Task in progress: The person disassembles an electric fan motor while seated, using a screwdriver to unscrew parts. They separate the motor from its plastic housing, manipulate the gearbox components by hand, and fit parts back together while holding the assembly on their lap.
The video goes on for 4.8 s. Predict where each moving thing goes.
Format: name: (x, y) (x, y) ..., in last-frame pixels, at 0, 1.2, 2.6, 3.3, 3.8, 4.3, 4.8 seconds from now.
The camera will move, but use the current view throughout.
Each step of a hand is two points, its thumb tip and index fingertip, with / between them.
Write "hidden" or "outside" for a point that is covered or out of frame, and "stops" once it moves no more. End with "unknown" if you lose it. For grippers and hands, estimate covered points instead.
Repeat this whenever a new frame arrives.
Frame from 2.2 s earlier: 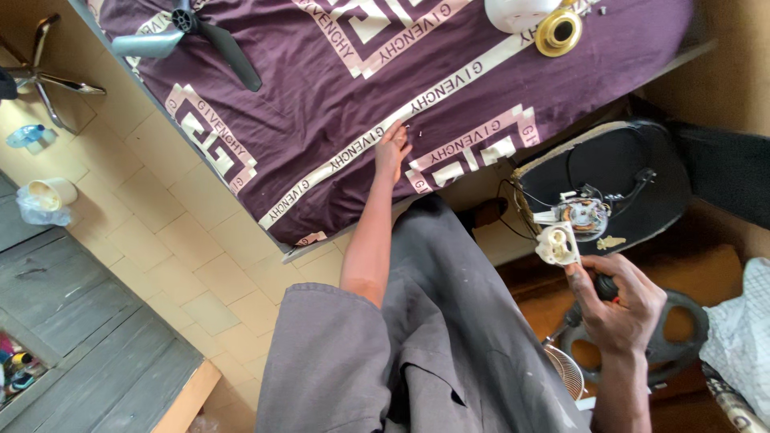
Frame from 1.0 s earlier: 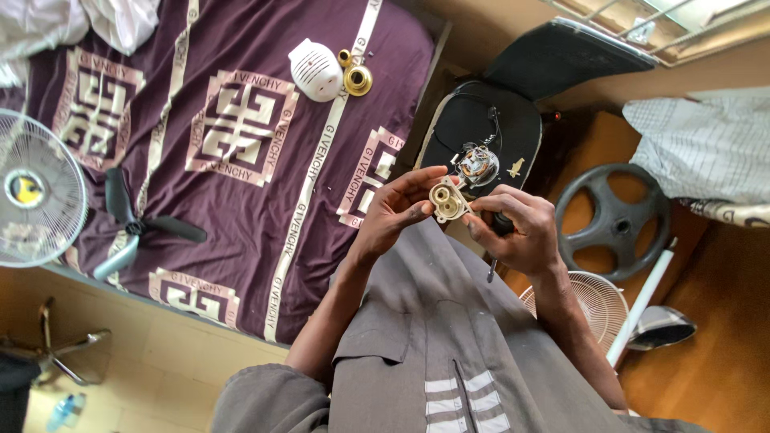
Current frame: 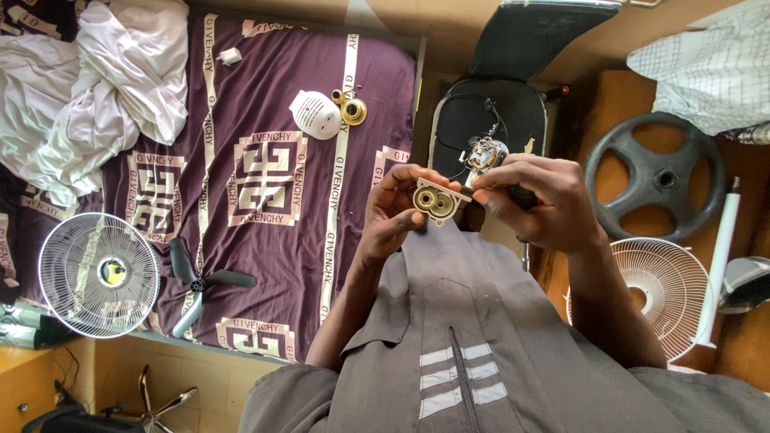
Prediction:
beige plastic gearbox housing: (438, 201) (445, 186) (462, 182) (466, 166) (468, 169) (469, 184) (477, 193)
black-handled screwdriver: (525, 210) (494, 218) (527, 228) (521, 228) (526, 224) (549, 232) (565, 235)
small cream plastic gear: (427, 198) (434, 190) (452, 188) (466, 181) (476, 180) (517, 179) (548, 188)
left hand: (421, 216)/(427, 174) (446, 211)/(434, 167) (462, 205)/(449, 167) (465, 195)/(467, 161) (468, 195)/(463, 157) (470, 210)/(460, 167) (476, 218)/(470, 173)
right hand: (481, 195)/(480, 181) (458, 197)/(461, 177) (496, 191)/(503, 178) (473, 179)/(477, 166) (488, 176)/(493, 168) (529, 176)/(526, 178) (563, 186)/(551, 180)

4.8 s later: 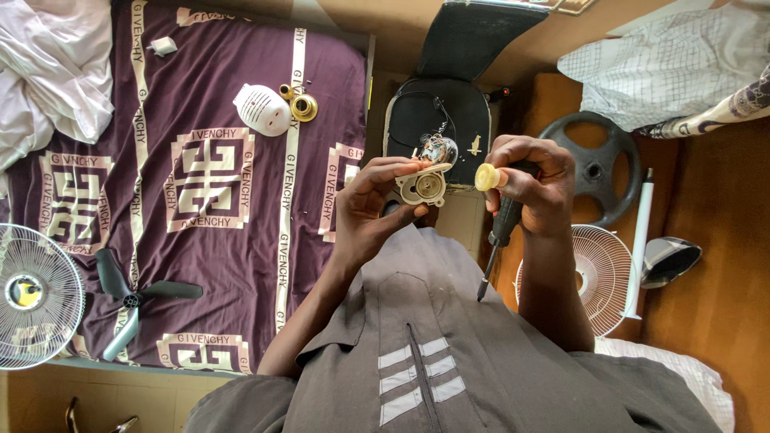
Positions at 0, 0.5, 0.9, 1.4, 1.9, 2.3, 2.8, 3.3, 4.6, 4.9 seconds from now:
beige plastic gearbox housing: (423, 185) (412, 176) (407, 173) (408, 172) (408, 171) (408, 170) (408, 170) (409, 170) (407, 181) (383, 163)
small cream plastic gear: (487, 178) (496, 166) (493, 163) (485, 164) (484, 163) (483, 162) (481, 162) stops
left hand: (424, 209)/(416, 166) (414, 200)/(402, 159) (410, 195)/(398, 155) (410, 195)/(400, 154) (410, 195)/(398, 153) (411, 193)/(399, 152) (410, 193)/(398, 152) (411, 194)/(399, 153) (407, 205)/(397, 165) (371, 184)/(370, 144)
right hand: (500, 175)/(490, 170) (510, 166)/(501, 158) (510, 164)/(500, 157) (500, 162)/(494, 157) (497, 159)/(493, 158) (496, 157)/(491, 156) (495, 157)/(491, 156) stops

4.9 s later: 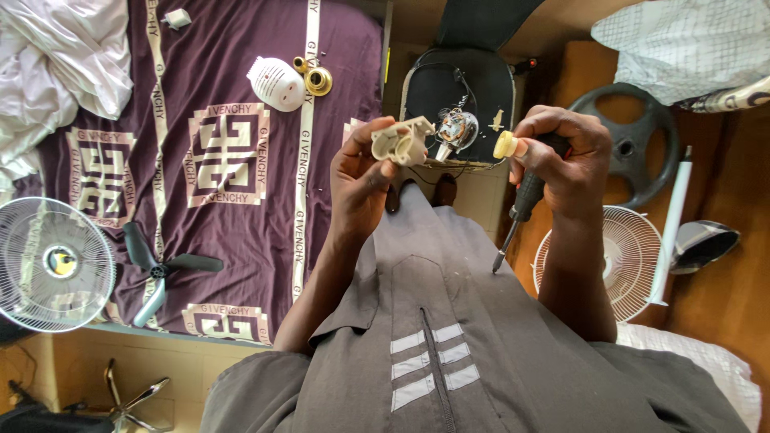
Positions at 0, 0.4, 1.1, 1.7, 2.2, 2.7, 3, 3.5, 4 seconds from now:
beige plastic gearbox housing: (402, 142) (345, 92) (364, 97) (419, 136) (432, 142) (440, 146) (436, 145) (440, 149) (433, 153)
black-handled screwdriver: (527, 197) (517, 192) (516, 189) (518, 189) (523, 193) (525, 185) (524, 152) (521, 179) (514, 149)
small cream plastic gear: (505, 146) (495, 142) (494, 141) (486, 146) (499, 148) (483, 144) (452, 151) (484, 147) (444, 157)
left hand: (389, 165)/(388, 121) (312, 111)/(333, 64) (363, 137)/(339, 79) (423, 172)/(404, 120) (435, 178)/(417, 120) (441, 184)/(427, 126) (442, 180)/(428, 124) (444, 184)/(428, 126) (448, 185)/(421, 116)
right hand: (521, 142)/(515, 139) (507, 136)/(504, 144) (506, 136)/(503, 141) (501, 142)/(499, 130) (517, 142)/(505, 128) (498, 137)/(499, 125) (471, 140)/(473, 130) (494, 140)/(489, 128) (459, 157)/(461, 141)

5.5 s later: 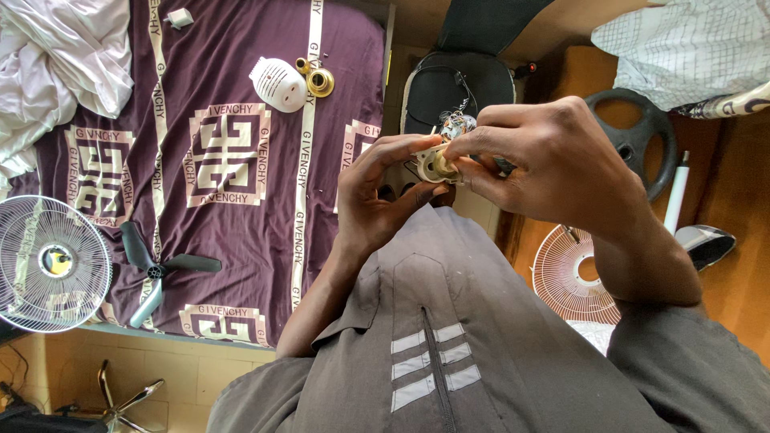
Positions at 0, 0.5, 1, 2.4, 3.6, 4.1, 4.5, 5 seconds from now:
beige plastic gearbox housing: (434, 164) (433, 164) (434, 164) (446, 173) (444, 175) (452, 181) (460, 209) (451, 246)
black-handled screwdriver: (505, 166) hidden hidden (525, 168) (508, 181) (607, 171) (556, 206) (495, 249)
small cream plastic gear: (443, 162) (444, 164) (444, 166) (440, 173) (441, 180) (442, 182) (450, 210) (443, 251)
left hand: (442, 192)/(430, 142) (443, 190)/(434, 140) (441, 191)/(432, 142) (444, 199)/(435, 149) (447, 202)/(439, 153) (447, 205)/(438, 159) (454, 231)/(453, 188) (444, 267)/(443, 230)
right hand: (453, 169)/(451, 152) (455, 168)/(456, 152) (452, 176)/(451, 154) (479, 175)/(469, 157) (461, 183)/(454, 170) (580, 104)/(583, 98) (558, 156)/(551, 150) (480, 208)/(482, 203)

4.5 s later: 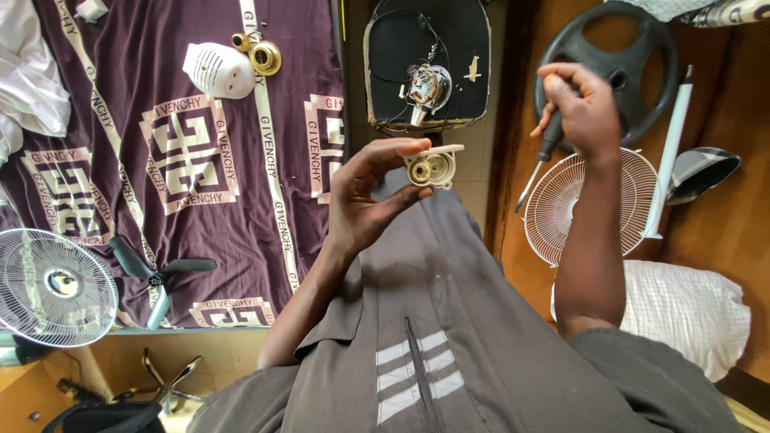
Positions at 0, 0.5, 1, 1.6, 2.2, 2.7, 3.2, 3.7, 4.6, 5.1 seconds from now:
beige plastic gearbox housing: (432, 167) (431, 207) (434, 218) (435, 186) (441, 135) (449, 153) (449, 133) (459, 128) (460, 132) (460, 134)
black-handled screwdriver: (551, 138) (493, 190) (446, 156) (468, 140) (572, 112) (583, 145) (583, 112) (601, 99) (591, 99) (581, 101)
small cream plastic gear: (421, 171) (422, 213) (426, 224) (426, 191) (431, 136) (439, 153) (446, 135) (456, 128) hidden hidden
cream plastic shaft with crank link: (472, 70) (472, 70) (481, 62) outside (544, 62) (487, 162) (466, 150) (482, 148) (484, 128) (482, 124)
left hand: (429, 193)/(420, 145) (426, 229)/(420, 190) (432, 241)/(419, 205) (434, 208)/(422, 170) (439, 157)/(435, 102) (446, 186)/(445, 124) (455, 166)/(451, 97) (461, 161)/(463, 90) (484, 142)/(481, 120) (480, 137)/(484, 123)
right hand: (550, 79)/(541, 73) (473, 148)/(475, 142) (437, 155)/(439, 142) (446, 131)/(447, 129) (530, 111)/(530, 100) (510, 158)/(520, 137) (501, 129)/(510, 107) (525, 111)/(532, 97) (524, 95)/(530, 101) (509, 103)/(525, 93)

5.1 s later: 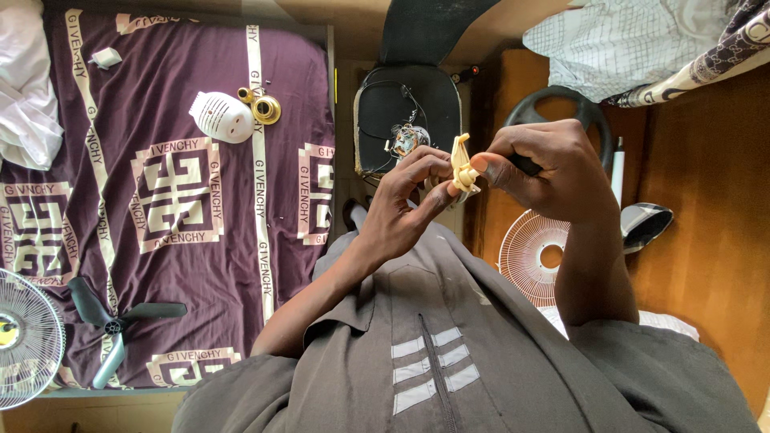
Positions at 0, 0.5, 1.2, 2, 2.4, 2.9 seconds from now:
beige plastic gearbox housing: (440, 188) (441, 187) (450, 203) (430, 149) (428, 144) (404, 178)
black-handled screwdriver: (526, 165) (520, 174) (531, 186) hidden hidden (482, 147)
cream plastic shaft with crank link: (463, 171) (463, 182) (474, 194) (487, 121) (487, 111) (433, 160)
left hand: (456, 189)/(458, 180) (448, 192)/(457, 193) (454, 208)/(466, 200) (433, 153)/(451, 137) (431, 144)/(449, 132) (418, 178)/(425, 165)
right hand: (477, 165)/(487, 159) (469, 216)/(449, 166) (480, 216)/(466, 175) (514, 136)/(483, 108) (516, 126)/(482, 98) (439, 182)/(414, 141)

